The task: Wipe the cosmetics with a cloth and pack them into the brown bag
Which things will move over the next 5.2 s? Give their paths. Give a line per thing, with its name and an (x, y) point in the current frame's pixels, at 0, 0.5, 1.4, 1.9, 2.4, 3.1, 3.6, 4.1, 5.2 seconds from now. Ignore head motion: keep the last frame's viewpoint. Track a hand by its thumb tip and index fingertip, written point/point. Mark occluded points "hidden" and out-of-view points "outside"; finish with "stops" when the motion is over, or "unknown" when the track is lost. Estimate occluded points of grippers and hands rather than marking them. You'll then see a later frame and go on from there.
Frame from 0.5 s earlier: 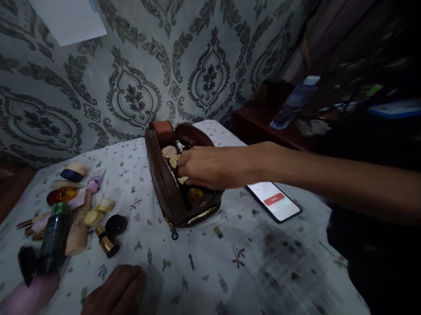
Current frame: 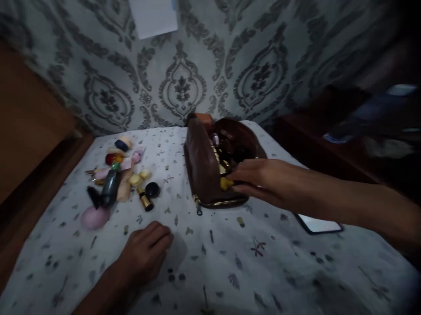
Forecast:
red and gold jar: (114, 158) (114, 158) (114, 158) (114, 158) (121, 171) (134, 193) (131, 203) (129, 213) hidden
left hand: (162, 243)/(172, 242) (142, 238)/(151, 238) (57, 214)/(66, 203) (86, 165)/(87, 165) (120, 152)/(105, 160) (136, 190)/(132, 193) (139, 199)/(139, 186) (135, 191)/(137, 189) (154, 233)/(155, 216)

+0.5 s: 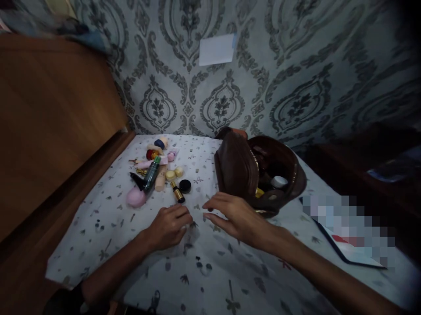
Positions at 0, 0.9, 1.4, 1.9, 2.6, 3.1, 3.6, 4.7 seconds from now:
red and gold jar: (153, 154) (153, 154) (153, 154) (159, 165) (170, 185) (166, 193) (162, 201) hidden
left hand: (180, 222)/(188, 224) (122, 184)/(128, 178) (141, 153)/(139, 153) (163, 148)/(149, 152) (188, 179)/(176, 182) (186, 187)/(184, 178) (181, 180)/(178, 180) (193, 219)/(191, 207)
right hand: (205, 212)/(203, 212) (176, 183)/(176, 180) (176, 185)/(176, 180) (175, 185)/(177, 179) (169, 195)/(176, 172) (173, 195)/(171, 182) (164, 211)/(165, 192) (179, 236)/(182, 224)

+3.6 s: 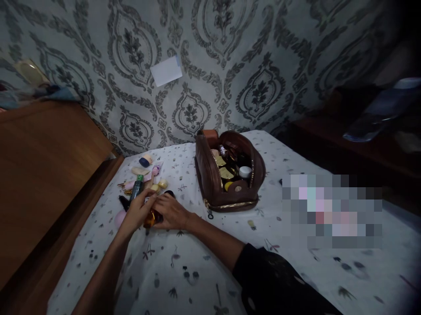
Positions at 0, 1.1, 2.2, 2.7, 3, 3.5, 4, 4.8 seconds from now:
red and gold jar: (151, 217) hidden (167, 232) (163, 231) (164, 228) (165, 225) (242, 154) hidden
left hand: (156, 193)/(157, 194) (171, 228)/(172, 217) (162, 247)/(150, 224) unknown
right hand: (149, 226)/(148, 208) (163, 248)/(165, 236) (161, 248)/(164, 222) (167, 246)/(163, 224) (164, 249)/(162, 220) (166, 241)/(164, 212) (245, 160)/(244, 145) (213, 164)/(206, 156)

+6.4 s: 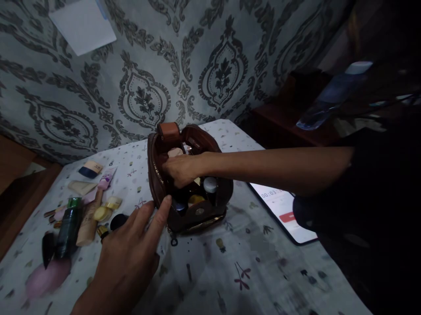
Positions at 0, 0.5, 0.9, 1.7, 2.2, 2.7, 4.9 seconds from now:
left hand: (135, 243)/(172, 195) (135, 242)/(168, 196) (132, 246)/(168, 197) (132, 248)/(169, 197) (133, 244)/(169, 196) (135, 242)/(170, 197) (153, 233)/(171, 201)
right hand: (177, 184)/(169, 178) (175, 187)/(172, 179) (176, 183)/(172, 180) (170, 189)/(165, 186) (174, 194)/(175, 190) (180, 199)/(173, 190) (196, 262)/(189, 236)

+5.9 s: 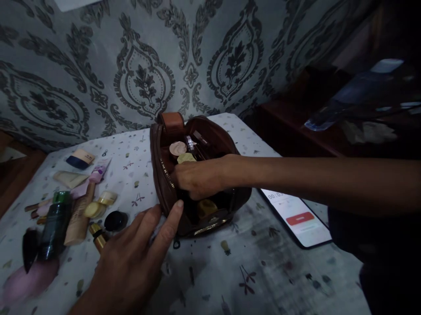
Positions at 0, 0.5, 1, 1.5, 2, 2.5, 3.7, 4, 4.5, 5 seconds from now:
long pink tube with silver cap: (79, 190) (79, 190) (79, 190) (79, 190) (79, 190) (79, 190) (86, 186) (75, 267) (106, 259) (120, 277)
small white cloth: hidden hidden hidden hidden hidden hidden hidden outside (32, 300) hidden
left hand: (139, 243)/(181, 203) (129, 255)/(180, 207) (97, 287)/(141, 236) (101, 271)/(105, 278) (2, 288)/(19, 265) (26, 272)/(35, 252) outside outside/(8, 278) (36, 278)/(56, 275) (46, 295)/(58, 265)
right hand: (186, 188)/(179, 189) (182, 159)/(175, 166) (184, 144)/(173, 134) (121, 297)/(114, 297) (67, 283)/(62, 278) (59, 239)/(63, 229) (64, 211)/(85, 201) outside/(65, 302) (86, 306)/(86, 282) outside/(110, 304)

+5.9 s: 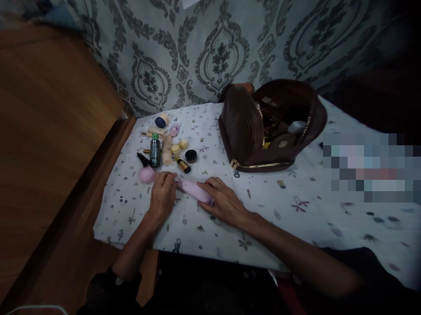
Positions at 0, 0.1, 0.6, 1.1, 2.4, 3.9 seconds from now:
long pink tube with silver cap: (195, 190) (195, 191) (193, 187) (192, 191) (169, 197) (182, 196)
small white cloth: hidden hidden hidden (167, 183) (132, 200) hidden
left hand: (173, 180)/(178, 175) (175, 181)/(181, 177) (209, 207)/(219, 202) (169, 180)/(169, 174) (135, 200)/(136, 193) (160, 203)/(166, 191)
right hand: (200, 201)/(194, 187) (200, 202)/(194, 186) (211, 209)/(197, 190) (206, 209)/(197, 187) (184, 190)/(186, 185) (197, 200)/(193, 193)

